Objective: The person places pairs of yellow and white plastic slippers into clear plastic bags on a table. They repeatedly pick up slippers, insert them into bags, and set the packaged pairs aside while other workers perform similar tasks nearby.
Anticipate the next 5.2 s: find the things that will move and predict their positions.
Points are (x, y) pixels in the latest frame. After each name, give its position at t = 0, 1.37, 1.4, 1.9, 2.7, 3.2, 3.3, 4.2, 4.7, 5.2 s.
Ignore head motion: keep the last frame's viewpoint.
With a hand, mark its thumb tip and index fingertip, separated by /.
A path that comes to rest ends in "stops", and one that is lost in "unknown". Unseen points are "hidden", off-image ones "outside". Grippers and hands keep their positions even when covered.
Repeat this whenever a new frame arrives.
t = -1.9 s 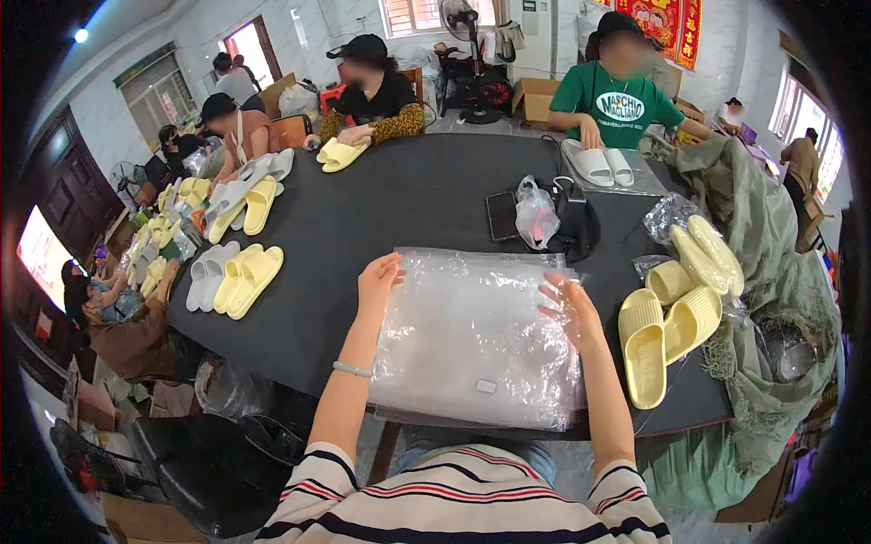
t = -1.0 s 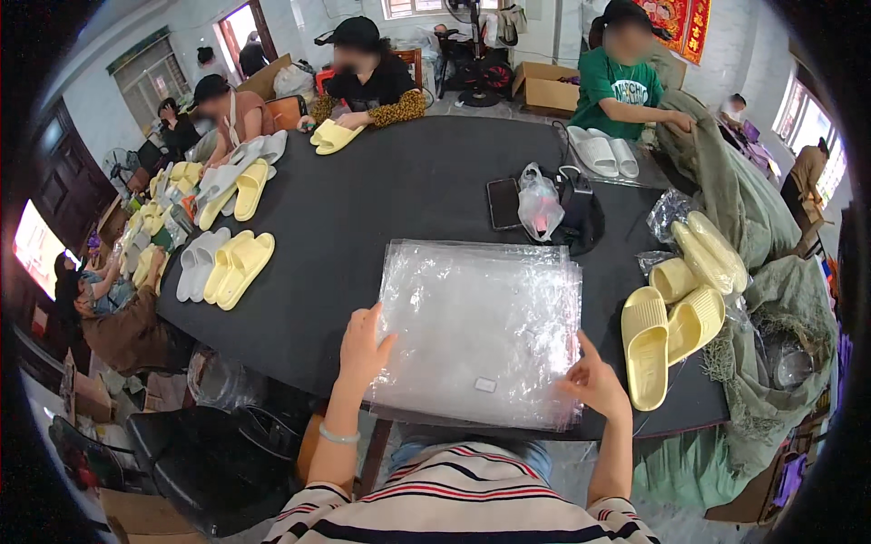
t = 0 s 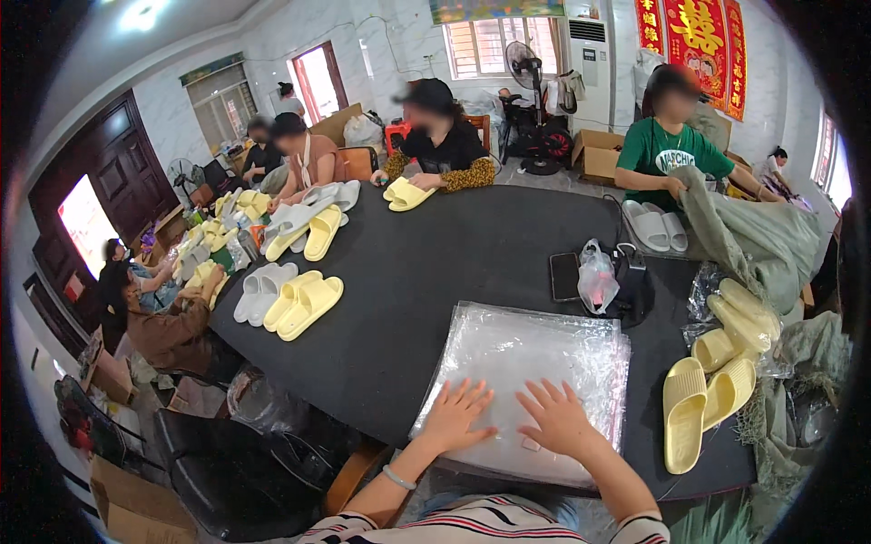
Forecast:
pair of yellow slippers: (704, 404) (703, 399) (703, 399) (727, 379) (508, 417) (529, 416) (525, 395) (538, 389) (520, 393) (432, 373)
right hand: (521, 428)/(524, 391) (689, 406)/(702, 390) (691, 402)/(704, 386) (727, 385)/(734, 372) (519, 411)/(515, 404) (542, 422)/(534, 414) (542, 409)/(535, 398) (583, 356)/(577, 363) (580, 360)/(577, 362) (575, 365)/(575, 367)

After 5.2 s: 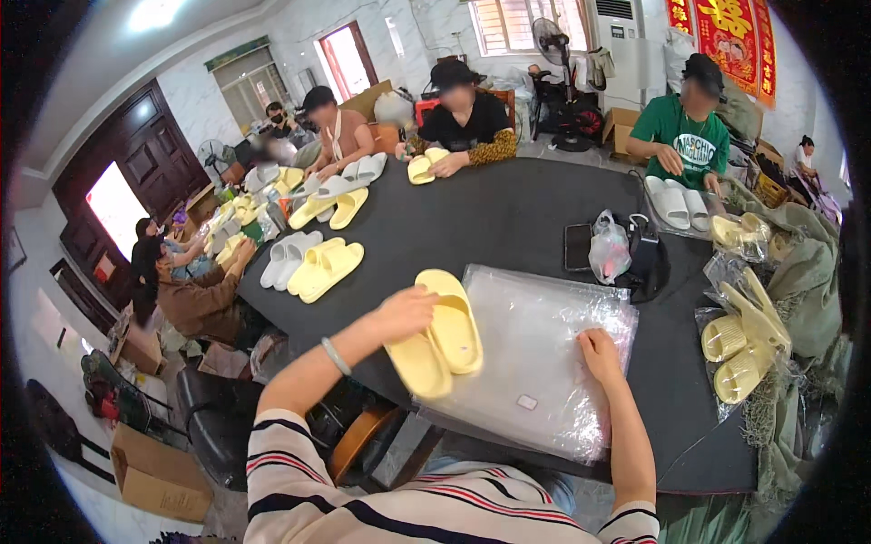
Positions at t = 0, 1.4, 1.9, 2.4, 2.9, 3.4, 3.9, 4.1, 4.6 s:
stack of clear plastic bags: (531, 360) (531, 360) (524, 358) (542, 360) (553, 362) stops
pair of yellow slippers: (435, 333) (350, 278) stops
pair of yellow slippers: (755, 309) (755, 309) (755, 309) (755, 309) (755, 309) (758, 309) (684, 318) (596, 357) (557, 347)
clear plastic bag: (747, 299) (747, 299) (747, 299) (747, 299) (747, 299) (755, 301) (697, 303) (613, 353) (566, 347)
left hand: (419, 322)/(419, 321) (353, 306)/(335, 293) (449, 328)/(442, 310) (469, 351)/(457, 317) (462, 351)/(453, 319) unknown
right hand: (581, 336)/(582, 338) (587, 344)/(588, 341) (629, 324)/(639, 310) (616, 332)/(640, 309) (714, 337)/(742, 316) (779, 335)/(784, 323) (718, 371)/(710, 347) (594, 396)/(586, 378) (493, 366)/(483, 357)

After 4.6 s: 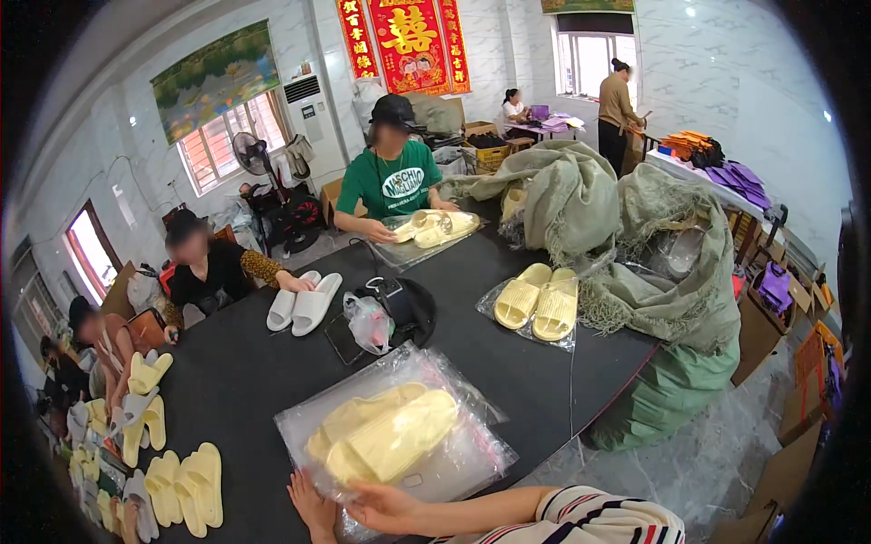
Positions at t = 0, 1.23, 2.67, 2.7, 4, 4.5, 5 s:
pair of yellow slippers: (384, 432) (376, 451) (399, 442) (405, 439) (491, 373) (524, 366) (524, 366)
clear plastic bag: (388, 428) (383, 446) (399, 446) (401, 446) (374, 449) (382, 442) (382, 451)
left hand: (329, 492)/(301, 471) (331, 494)/(317, 483) (314, 489)/(300, 474) (313, 488)/(299, 474) (285, 474)/(285, 472) (291, 469)/(272, 458) (282, 469)/(272, 457)
right hand: (352, 485)/(340, 484) (447, 465)/(420, 436) (397, 446)/(393, 434) (404, 442)/(400, 430) (502, 377)/(495, 363) (450, 407)/(447, 384) (432, 464)/(404, 438)

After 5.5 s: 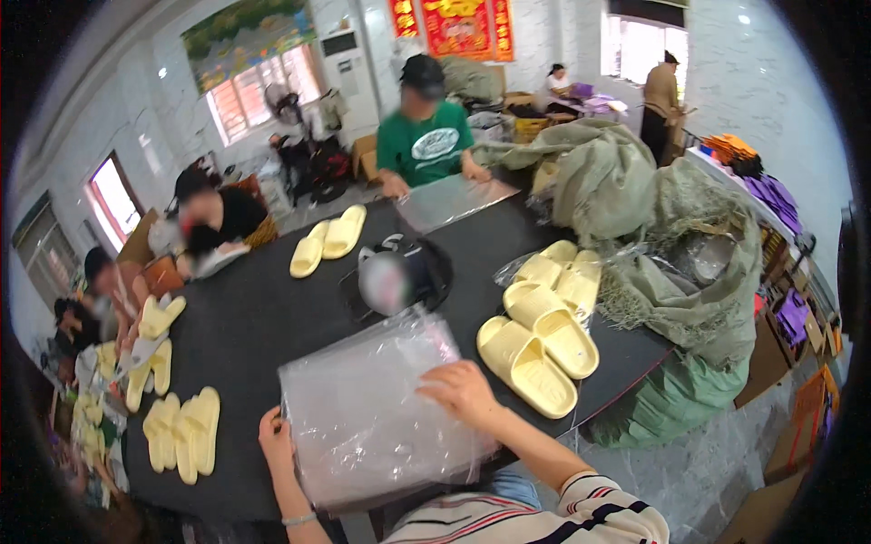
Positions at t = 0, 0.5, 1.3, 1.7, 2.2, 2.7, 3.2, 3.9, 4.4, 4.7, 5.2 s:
pair of yellow slippers: (538, 348) (538, 348) (538, 348) (538, 348) (538, 348) (538, 348) (538, 348) (492, 335) (359, 416) (369, 413) (366, 414)
left hand: (285, 424)/(278, 410) (307, 428)/(298, 412) (301, 449)/(287, 438) (295, 443)/(280, 427) (347, 439)/(326, 417) (370, 443)/(344, 419) (369, 443)/(343, 419) (374, 438)/(349, 418) (312, 438)/(305, 428) (324, 437)/(308, 426) (376, 409)/(356, 396)
right hand: (437, 399)/(421, 390) (470, 378)/(466, 358) (468, 431)/(471, 386) (477, 438)/(476, 396) (476, 444)/(466, 404) (460, 423)/(451, 393) (491, 399)/(487, 378) (513, 351)/(502, 340) (370, 411)/(363, 404) (410, 362)/(407, 369) (403, 375)/(401, 374)

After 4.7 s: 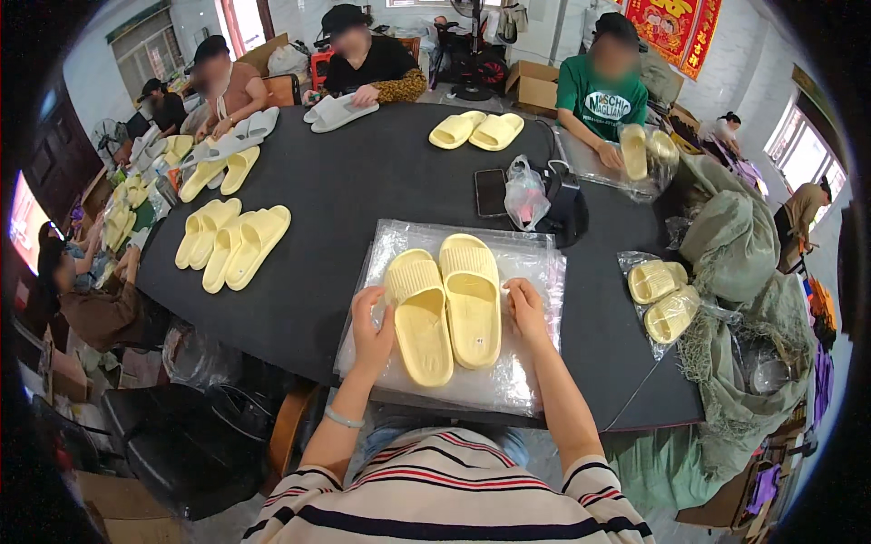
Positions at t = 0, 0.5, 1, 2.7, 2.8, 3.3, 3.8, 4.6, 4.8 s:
pair of yellow slippers: (444, 307) (437, 306) (433, 307) (311, 157) stops
pair of yellow slippers: (664, 298) (664, 298) (664, 298) (664, 298) (664, 298) (664, 298) (674, 297) (765, 353) (771, 355)
clear plastic bag: (663, 301) (663, 301) (663, 301) (663, 301) (663, 301) (663, 301) (673, 298) (673, 328) (628, 315)
left hand: (391, 309)/(383, 290) (458, 307)/(448, 285) (449, 306)/(445, 304) (429, 291)/(422, 263) (429, 291)/(422, 262) (429, 290)/(423, 262) (416, 290)/(412, 262) (406, 284)/(405, 260) (412, 288)/(413, 266)
right hand: (511, 282)/(504, 286) (497, 289)/(495, 287) (494, 292)/(495, 287) (492, 301)/(492, 290) (492, 300)/(492, 286) (523, 296)/(537, 270) (655, 302)/(682, 290) (640, 301)/(652, 282) (580, 283)/(595, 268)

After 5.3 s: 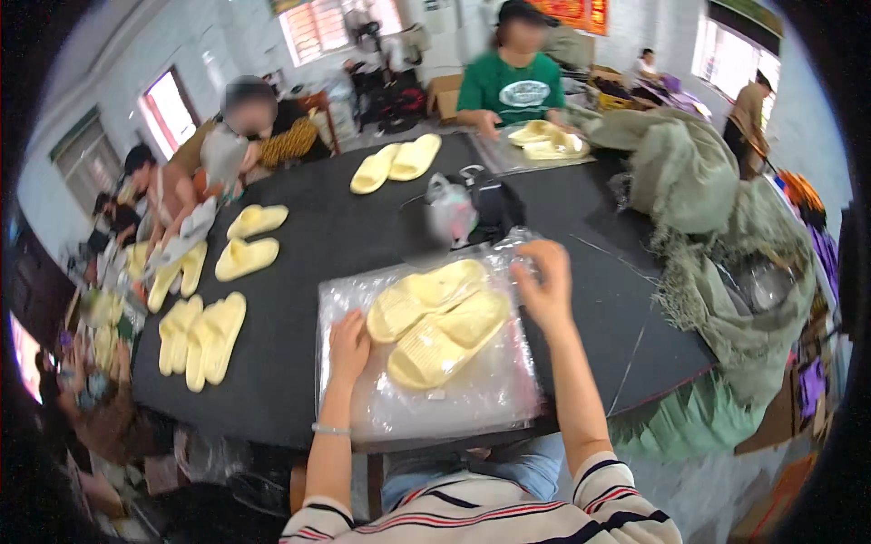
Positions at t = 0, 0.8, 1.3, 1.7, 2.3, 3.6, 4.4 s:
pair of yellow slippers: (438, 322) (334, 347) (334, 347) (334, 347) (334, 347) (360, 337) (525, 212)
clear plastic bag: (444, 322) (447, 321) (440, 323) (411, 343) (412, 344) (435, 344) (445, 337)
left hand: (367, 333)/(364, 318) (378, 326)/(374, 325) (366, 323)/(363, 323) (343, 319)/(345, 315) (360, 319)/(359, 305) (346, 322)/(344, 310) (349, 333)/(339, 312)
right hand: (515, 271)/(522, 255) (559, 285)/(564, 292) (581, 289)/(576, 295) (561, 313)/(543, 339) (472, 341)/(441, 316) (451, 346)/(439, 340) (579, 227)/(579, 222)

